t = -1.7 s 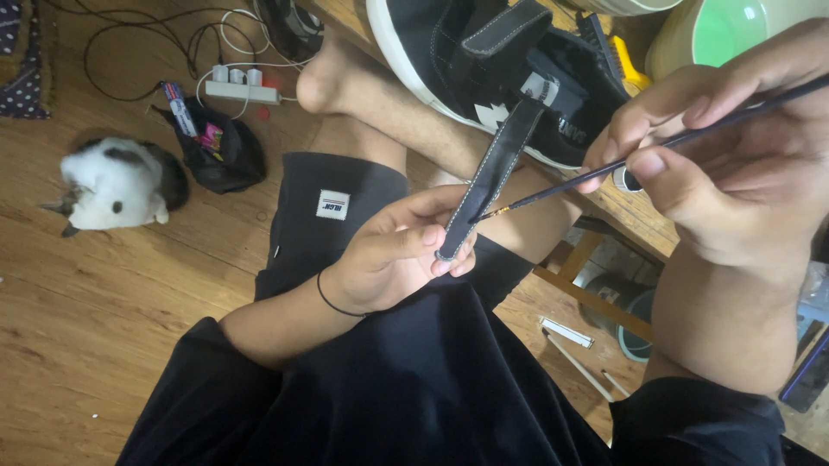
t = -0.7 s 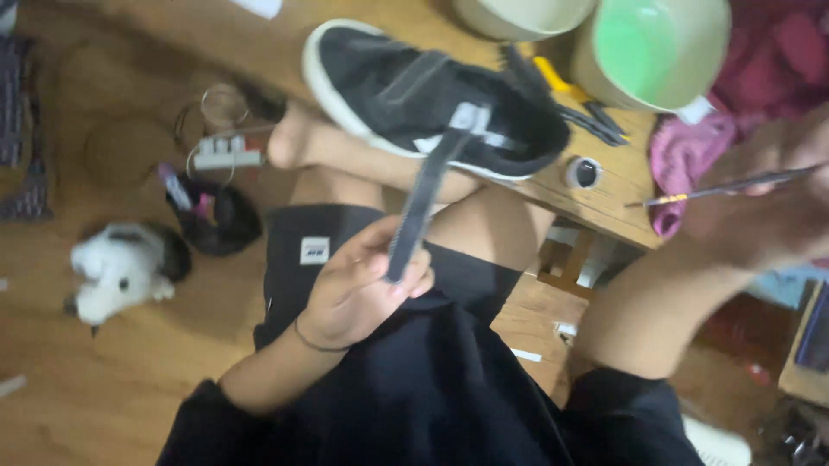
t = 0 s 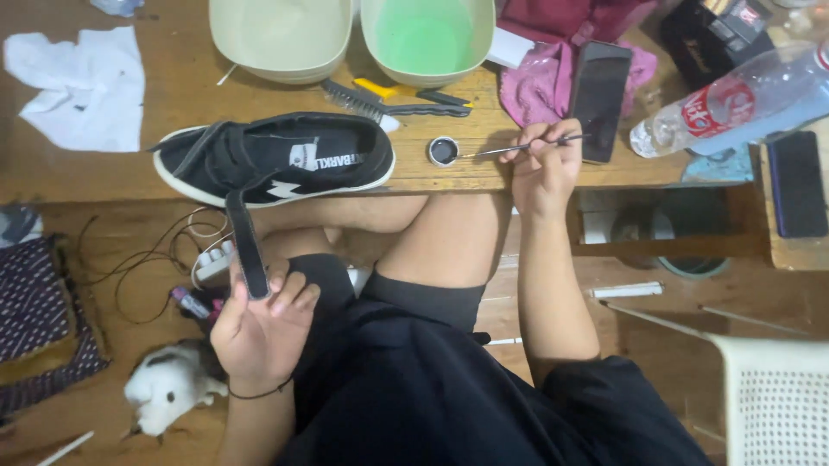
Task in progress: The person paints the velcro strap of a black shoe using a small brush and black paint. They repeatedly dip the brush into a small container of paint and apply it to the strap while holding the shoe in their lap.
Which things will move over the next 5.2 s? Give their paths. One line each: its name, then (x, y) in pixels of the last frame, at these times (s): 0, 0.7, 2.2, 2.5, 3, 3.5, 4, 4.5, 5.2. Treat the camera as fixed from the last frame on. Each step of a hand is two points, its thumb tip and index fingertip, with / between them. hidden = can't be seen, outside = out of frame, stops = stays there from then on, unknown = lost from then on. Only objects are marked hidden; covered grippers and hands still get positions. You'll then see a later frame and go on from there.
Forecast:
thin black paintbrush: (521, 148) (521, 143) (521, 139) (523, 147) (506, 146) (510, 146) (531, 142) (492, 152) (270, 277)
black velcro-strap shoe: (275, 159) (275, 174) (257, 159) (242, 156) (227, 151) (232, 151) (231, 160) (235, 172) (234, 170)
left hand: (247, 284)/(244, 265) (272, 282)/(258, 265) (270, 273)/(272, 231) (250, 279)/(267, 242) (234, 279)/(256, 268) (246, 284)/(261, 246) (253, 289)/(257, 235) (263, 294)/(273, 240) (261, 294)/(286, 238)
right hand: (533, 142)/(551, 138) (526, 140)/(544, 132) (522, 142)/(543, 134) (525, 148)/(542, 143) (510, 137)/(530, 145) (512, 135)/(532, 142) (540, 130)/(555, 130) (521, 164)/(508, 131) (283, 288)/(292, 326)

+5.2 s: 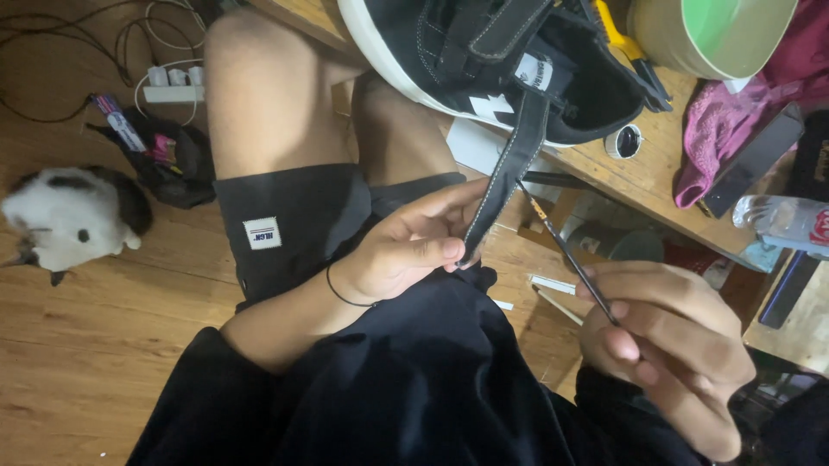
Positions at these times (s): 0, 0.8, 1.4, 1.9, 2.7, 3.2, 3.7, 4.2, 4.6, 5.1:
thin black paintbrush: (580, 272) (554, 278) (567, 275) (545, 296) (547, 293) (549, 276) (540, 295) (553, 285) (556, 278) (548, 291)
right hand: (638, 311)/(660, 370) (586, 341)/(583, 321) (579, 349)/(616, 336) (576, 360)/(573, 332) (566, 369)/(581, 341) (570, 359)/(589, 335) (563, 384)/(599, 374) (589, 362)/(585, 329) (589, 356)/(588, 328) (584, 355)/(580, 336)

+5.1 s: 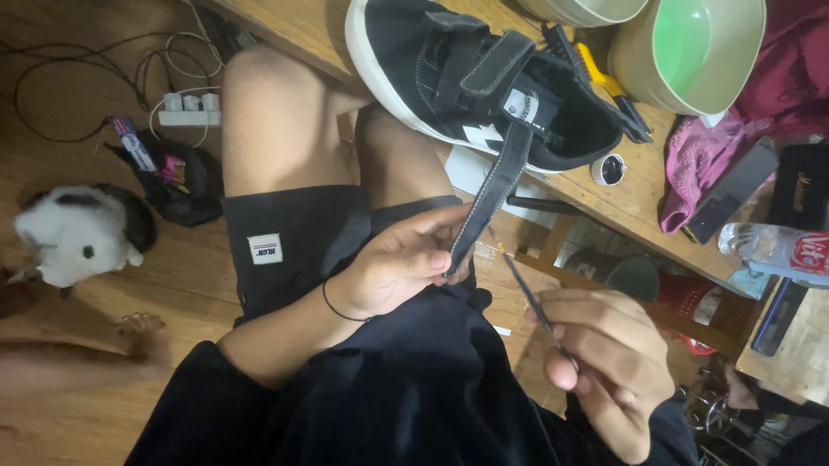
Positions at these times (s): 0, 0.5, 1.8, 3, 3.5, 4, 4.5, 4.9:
thin black paintbrush: (534, 304) (540, 300) (526, 289) (526, 298) (516, 317) (515, 310) (750, 225) (709, 224)
black velcro-strap shoe: (483, 91) (484, 89) (485, 90) (484, 89) (484, 88) (482, 88) (498, 94) (522, 86)
left hand: (446, 259)/(483, 209) (445, 260)/(483, 209) (448, 258)/(488, 204) (445, 258)/(484, 205) (444, 257)/(480, 205) (443, 258)/(479, 205) (440, 263)/(476, 208) (462, 252)/(482, 230)
right hand: (566, 364)/(564, 348) (578, 370)/(582, 361) (560, 335)/(599, 366) (562, 360)/(587, 356) (564, 376)/(564, 359) (556, 373)/(579, 377) (779, 276)/(782, 266) (706, 228)/(744, 237)

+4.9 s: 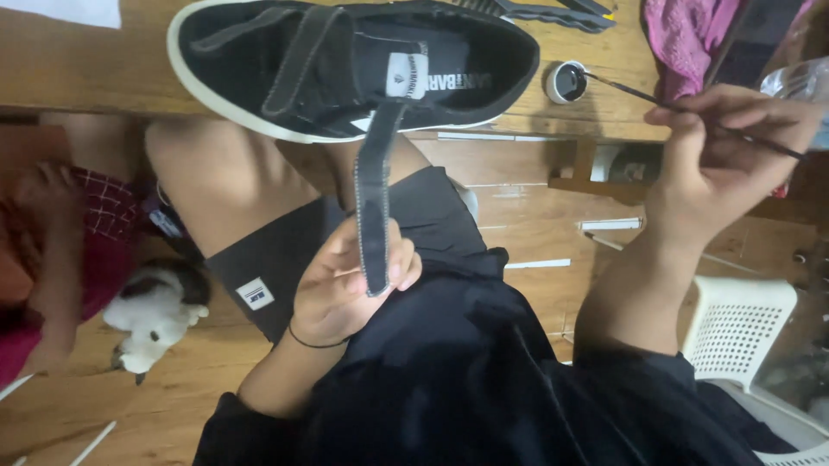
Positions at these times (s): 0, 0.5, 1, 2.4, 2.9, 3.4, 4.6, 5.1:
thin black paintbrush: (693, 115) (660, 108) (689, 107) (566, 248) (565, 263) (482, 278) (480, 288) (453, 304)
black velcro-strap shoe: (355, 70) (355, 68) (350, 77) (329, 89) stops
left hand: (364, 279)/(384, 245) (367, 278)/(386, 244) (373, 285)/(395, 233) (360, 303)/(399, 210) (364, 300)/(394, 209) stops
right hand: (695, 119)/(739, 120) (654, 110)/(690, 111) (697, 114)/(738, 110) (556, 242)/(566, 241) (545, 266)/(552, 248) (489, 323)/(500, 299) (496, 324)/(496, 301) (485, 325)/(496, 335)

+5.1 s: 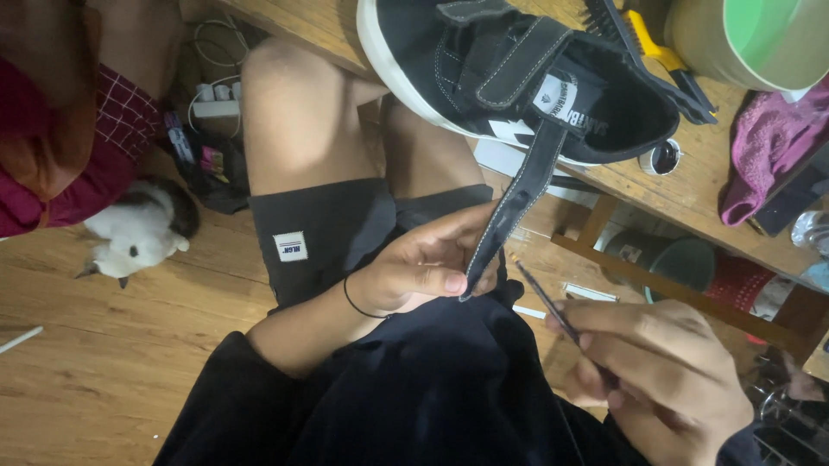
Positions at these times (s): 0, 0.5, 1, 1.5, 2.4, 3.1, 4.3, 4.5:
thin black paintbrush: (560, 317) (567, 320) (560, 318) (586, 299) hidden (737, 214) (684, 191) (668, 163)
black velcro-strap shoe: (516, 80) (514, 80) (515, 80) (515, 79) (526, 74) (529, 81) stops
left hand: (465, 283)/(512, 206) (462, 284)/(508, 208) (463, 283)/(511, 207) (462, 284)/(508, 207) (463, 280)/(514, 204) (456, 283)/(506, 225) stops
right hand: (593, 346)/(600, 358) (596, 368)/(620, 392) (584, 363)/(632, 398) (614, 344)/(611, 350) (749, 330)/(690, 307) (744, 203)/(758, 220) (720, 158)/(753, 187) (699, 125)/(749, 121)

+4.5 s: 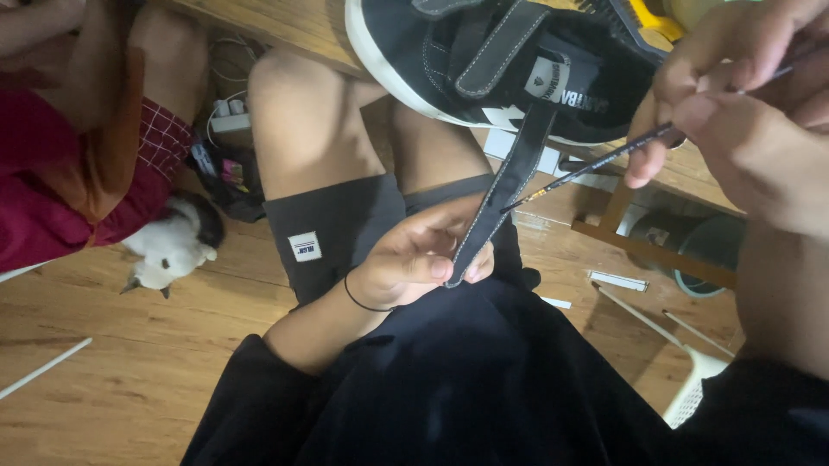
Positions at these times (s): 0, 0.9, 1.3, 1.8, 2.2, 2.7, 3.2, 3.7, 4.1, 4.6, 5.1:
thin black paintbrush: (658, 132) (668, 129) (657, 157) (659, 141) (659, 172) (652, 169) (652, 189) (653, 173) (660, 180) (659, 169) (650, 182)
right hand: (687, 89)/(737, 79) (713, 106)/(727, 127) (676, 122)/(728, 122) (667, 114)/(722, 120) (674, 144)/(715, 155) (668, 151)/(714, 159) (671, 166)/(716, 176) (666, 158)/(711, 175) (677, 157)/(721, 178) (679, 153)/(726, 172) (672, 159)/(717, 185)

